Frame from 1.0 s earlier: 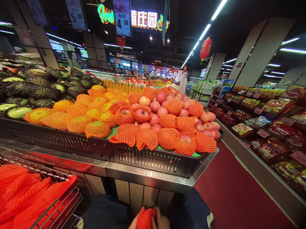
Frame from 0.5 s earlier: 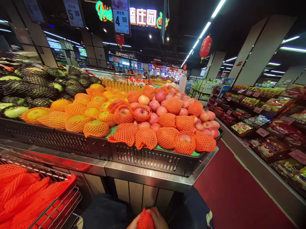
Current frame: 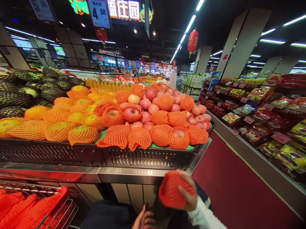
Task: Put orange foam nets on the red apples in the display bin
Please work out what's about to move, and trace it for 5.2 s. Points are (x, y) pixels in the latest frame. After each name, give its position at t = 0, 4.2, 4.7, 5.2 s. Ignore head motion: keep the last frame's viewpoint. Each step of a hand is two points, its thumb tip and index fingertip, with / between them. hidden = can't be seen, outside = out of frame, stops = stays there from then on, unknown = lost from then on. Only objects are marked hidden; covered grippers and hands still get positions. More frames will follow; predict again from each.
red apple in orange foam net: (176, 190) (194, 115) stops
right hand: (172, 197)/(176, 184) outside/(155, 228) outside outside

